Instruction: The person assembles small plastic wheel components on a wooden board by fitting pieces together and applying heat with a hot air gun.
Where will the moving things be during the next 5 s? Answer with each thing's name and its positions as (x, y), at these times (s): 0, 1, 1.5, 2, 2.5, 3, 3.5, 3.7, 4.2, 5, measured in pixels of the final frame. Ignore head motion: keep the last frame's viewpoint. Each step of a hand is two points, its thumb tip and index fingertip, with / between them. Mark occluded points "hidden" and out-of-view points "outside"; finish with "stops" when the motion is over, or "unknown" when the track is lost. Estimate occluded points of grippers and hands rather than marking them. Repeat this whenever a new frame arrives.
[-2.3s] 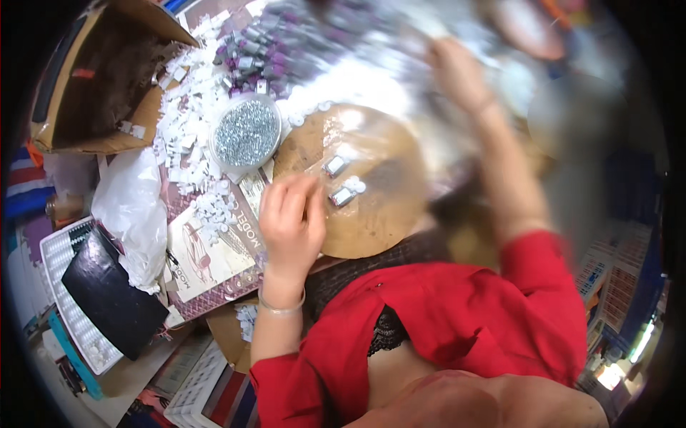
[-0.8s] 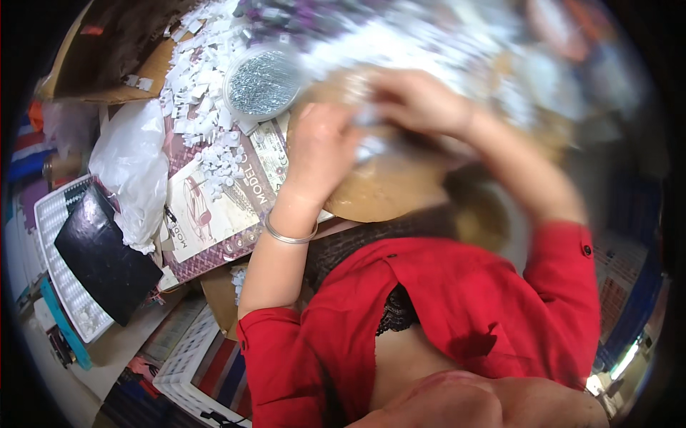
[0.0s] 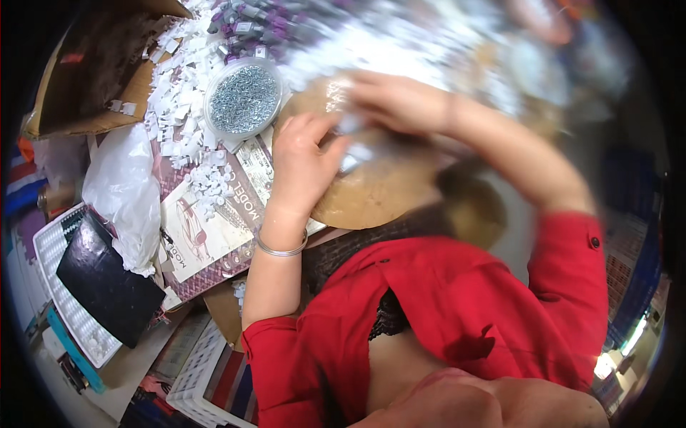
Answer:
small white and grey plastic wheel assembly: (348, 124) (346, 127) (331, 122) (332, 107) stops
small white and grey plastic wheel assembly: (355, 156) (355, 156) (355, 156) (355, 156) (356, 161) (361, 154) (358, 155) (363, 158) (348, 170) (349, 174)
left hand: (346, 138)/(338, 121) (348, 138)/(341, 115) (328, 136)/(321, 120) (340, 139)/(350, 116) (355, 172)/(349, 154) (360, 171)/(355, 154) (353, 168)/(348, 153) (354, 173)/(350, 162) (350, 174)/(334, 163) (315, 162)/(345, 156)
right hand: (361, 120)/(355, 106) (371, 124)/(357, 117) (415, 43)/(405, 30) (362, 140)/(344, 101) (377, 162)/(375, 152) (374, 157)/(374, 138) (369, 153)/(364, 138) (368, 166)/(361, 142) (364, 157)/(354, 148) (359, 190)/(340, 157)

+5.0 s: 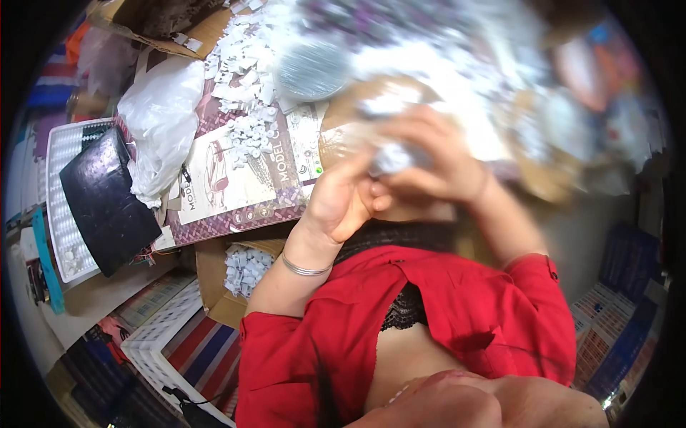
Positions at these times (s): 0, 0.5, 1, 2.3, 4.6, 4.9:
small white and grey plastic wheel assembly: (386, 103) (386, 103) hidden (379, 106) (387, 118) (380, 122)
small white and grey plastic wheel assembly: (390, 158) (387, 147) (382, 151) (387, 148) (385, 134) (378, 140)
left hand: (358, 143)/(386, 146) (376, 155)/(379, 135) (368, 146)/(366, 139) (385, 162)/(385, 157) (395, 146)/(384, 107) (391, 153)/(376, 118)
right hand: (394, 177)/(387, 140) (393, 163)/(393, 124) (360, 83)/(361, 77) (399, 107)/(400, 101) unknown

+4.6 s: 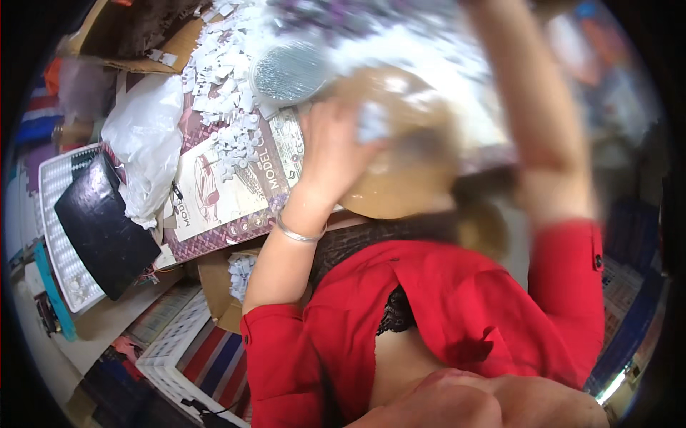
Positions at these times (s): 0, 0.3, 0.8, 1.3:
orange-red handheld power tool: hidden (454, 35) (456, 28) (477, 42)
left hand: (384, 140)/(367, 101) (380, 148)/(361, 114) (361, 132)/(356, 131) (377, 141)/(359, 114)

